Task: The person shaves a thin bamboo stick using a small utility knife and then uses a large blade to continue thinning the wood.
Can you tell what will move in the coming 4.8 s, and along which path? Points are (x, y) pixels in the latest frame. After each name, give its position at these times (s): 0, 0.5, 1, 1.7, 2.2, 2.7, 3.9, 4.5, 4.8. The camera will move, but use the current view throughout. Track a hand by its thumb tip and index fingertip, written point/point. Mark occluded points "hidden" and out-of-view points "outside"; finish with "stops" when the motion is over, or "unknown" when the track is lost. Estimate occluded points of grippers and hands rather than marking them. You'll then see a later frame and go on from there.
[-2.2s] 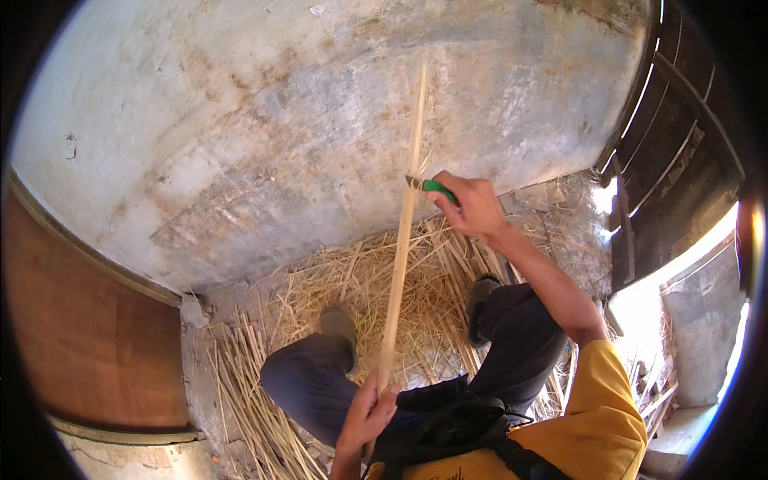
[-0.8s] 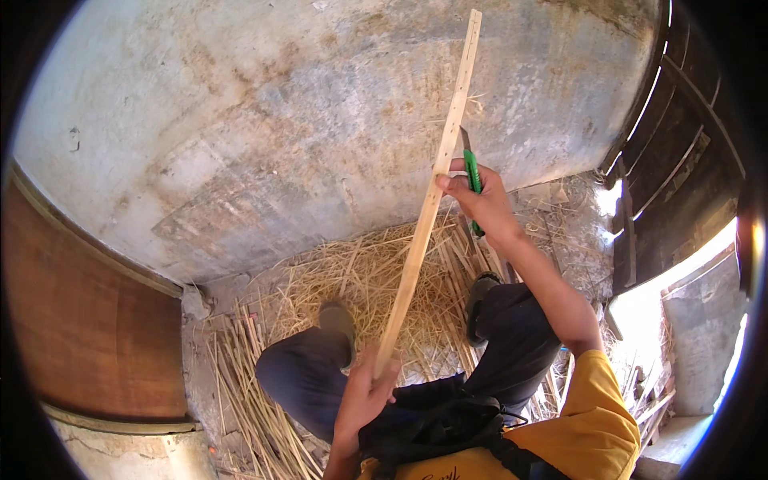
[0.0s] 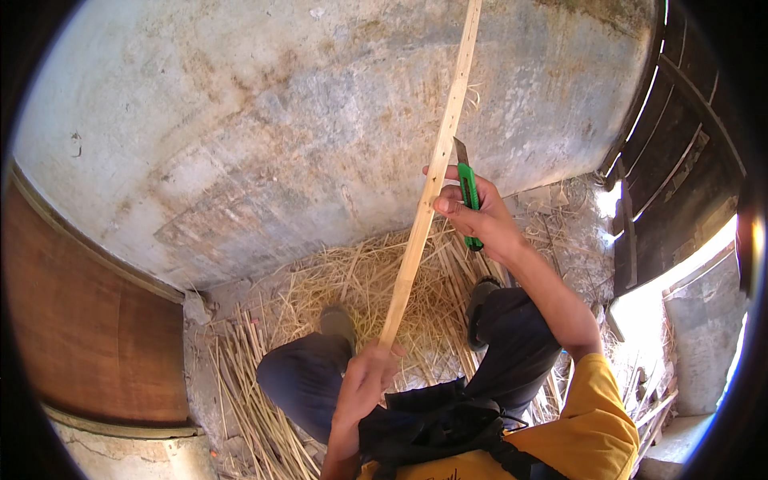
thin bamboo stick: (430, 202) (409, 187) (377, 189) (382, 192) (392, 202) (372, 204) (378, 216) (394, 216) (393, 218)
green utility knife: (468, 192) (439, 228) (401, 300) (404, 281) (441, 225) (399, 287) (413, 237) stops
left hand: (386, 352)/(399, 352) (383, 345)/(384, 342) (376, 344)/(370, 339) (378, 346)/(377, 346) (384, 354)/(385, 357) (366, 348)/(385, 355) (371, 355)/(382, 370) (374, 361)/(374, 360) (372, 362)/(372, 361)
right hand: (435, 202)/(429, 174) (429, 240)/(426, 226) (399, 313)/(400, 288) (400, 297)/(402, 272) (430, 232)/(433, 220) (396, 303)/(398, 277) (405, 251)/(411, 233) stops

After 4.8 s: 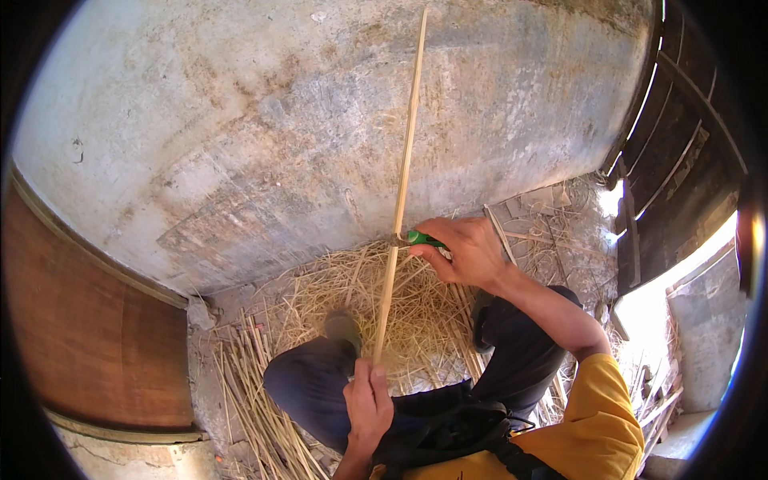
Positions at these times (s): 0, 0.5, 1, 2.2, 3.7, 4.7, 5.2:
thin bamboo stick: (398, 222) (416, 245) (384, 235) (387, 203) (389, 219) (387, 209) (375, 208)
green utility knife: (419, 239) (461, 157) (470, 173) (403, 291) (407, 254) (399, 299) (396, 310)
left hand: (380, 366)/(379, 365) (380, 386)/(381, 388) (361, 376)/(377, 394) (378, 338)/(397, 346) (377, 345)/(384, 341) (379, 346)/(379, 340) (379, 344)/(377, 336)
right hand: (413, 250)/(420, 235) (450, 164)/(455, 166) (455, 176)/(451, 181) (403, 305)/(406, 283) (408, 274)/(415, 256) (398, 313)/(401, 292) (397, 323)/(400, 303)

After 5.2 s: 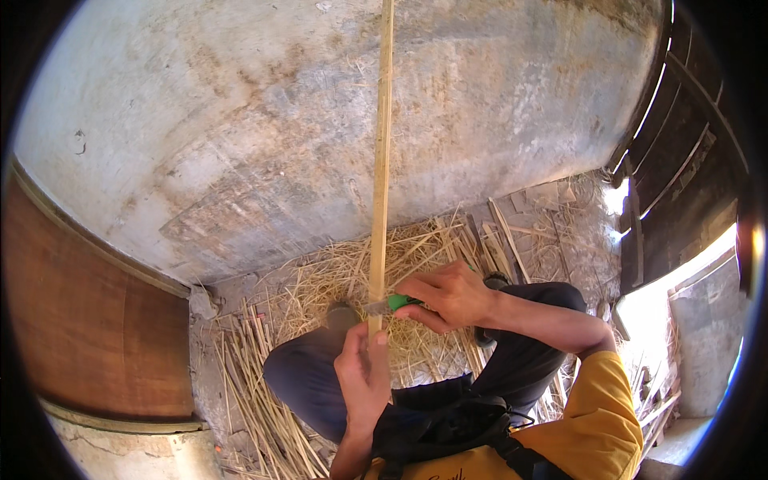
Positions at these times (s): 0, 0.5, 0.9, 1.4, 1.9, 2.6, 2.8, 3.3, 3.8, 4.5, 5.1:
thin bamboo stick: (380, 198) (403, 227) (379, 204) (383, 199) (381, 198) (375, 209) (381, 224) (374, 203) (380, 204) (368, 216) (370, 215)
green utility knife: (400, 302) (437, 206) (411, 284) (399, 307) (396, 302) (394, 296) (444, 173) (400, 303) (398, 303) (390, 298) (397, 300)
left hand: (381, 336)/(379, 328) (386, 351)/(389, 347) (379, 341)/(382, 336) (384, 339)/(384, 332) (379, 339)/(380, 330) (375, 341)/(377, 335) (370, 353)/(374, 348) (367, 338)/(378, 335) (376, 342)/(384, 337) (368, 343)/(379, 341) (368, 344)/(373, 341)
right hand: (400, 315)/(403, 295) (425, 226)/(434, 216) (410, 295)/(415, 274) (398, 322)/(404, 300) (396, 318)/(403, 297) (393, 310)/(399, 289) (426, 221)/(435, 208) (400, 313)/(402, 290) (397, 315)/(404, 296) (396, 290)/(404, 273) (397, 313)/(399, 291)

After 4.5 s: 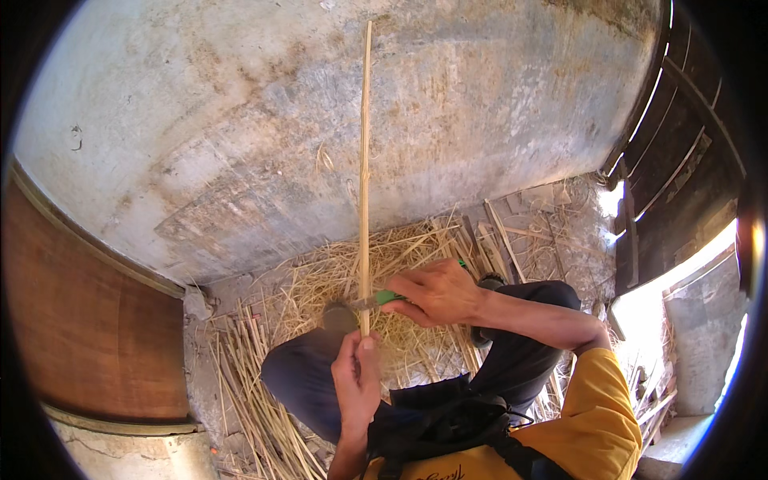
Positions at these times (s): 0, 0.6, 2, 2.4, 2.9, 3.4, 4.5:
thin bamboo stick: (365, 216) (367, 215) (406, 237) (408, 239) (417, 251) (405, 238) (374, 202)
green utility knife: (388, 298) (396, 300) (433, 216) (436, 211) (460, 166) (442, 220) (392, 306)
left hand: (367, 344)/(377, 342) (367, 345)/(371, 342) (378, 363)/(379, 358) (380, 373)/(383, 367) (372, 382)/(381, 380) (369, 364)/(392, 374) (379, 333)/(384, 328)
right hand: (394, 290)/(402, 273) (395, 312)/(398, 291) (425, 227)/(434, 217) (426, 221)/(435, 212) (457, 173)/(457, 179) (418, 225)/(419, 222) (393, 319)/(399, 298)

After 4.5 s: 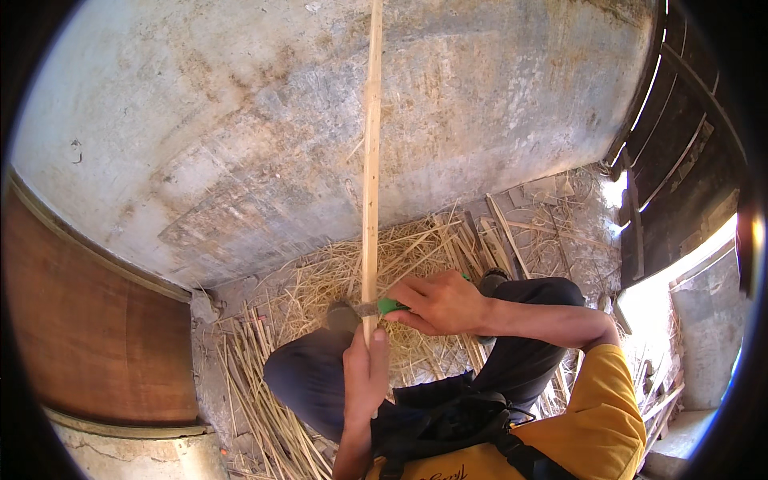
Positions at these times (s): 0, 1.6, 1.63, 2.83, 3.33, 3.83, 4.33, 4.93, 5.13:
thin bamboo stick: (371, 202) (381, 215) (382, 215) (383, 246) (398, 234) (399, 227) (349, 231) (342, 226) (353, 228)
green utility knife: (390, 306) (395, 281) (397, 276) (407, 209) (440, 197) (435, 225) (528, 231) (516, 348) (516, 348)
right hand: (391, 319)/(396, 298) (398, 296)/(403, 275) (398, 293)/(403, 272) (419, 211)/(425, 204) (430, 199)/(438, 193) (419, 230)/(413, 215) (524, 240)/(528, 234) (516, 337)/(527, 330) (537, 326)/(542, 326)

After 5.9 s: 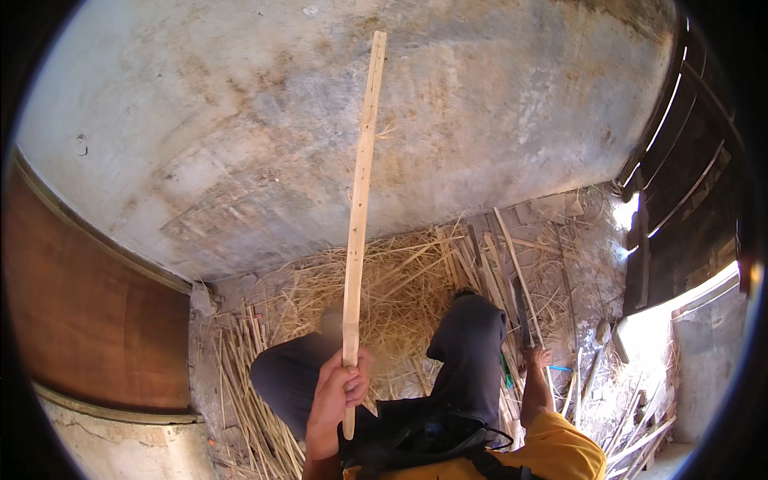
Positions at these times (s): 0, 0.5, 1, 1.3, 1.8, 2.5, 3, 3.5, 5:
thin bamboo stick: (356, 234) (347, 239) (352, 244) (353, 251) (356, 253) (353, 249) stops
large dark machete: (524, 318) (525, 314) (563, 220) (360, 249) (324, 318) (317, 320) (309, 311) (312, 317) (311, 197)
left hand: (355, 368)/(369, 358) (355, 355)/(369, 339) (355, 349)/(365, 331) (358, 349)/(368, 333) (360, 347)/(362, 338) (356, 346)/(364, 333) (359, 346)/(366, 338) (362, 348)/(373, 337) (358, 346)/(365, 335)
right hand: (525, 348)/(538, 349) (532, 338)/(530, 342) (557, 294)/(564, 289) (463, 298)/(465, 274) (418, 324)/(414, 301) (412, 316)/(408, 299) (406, 322)/(402, 306) (411, 306)/(404, 294) (398, 216)/(400, 211)

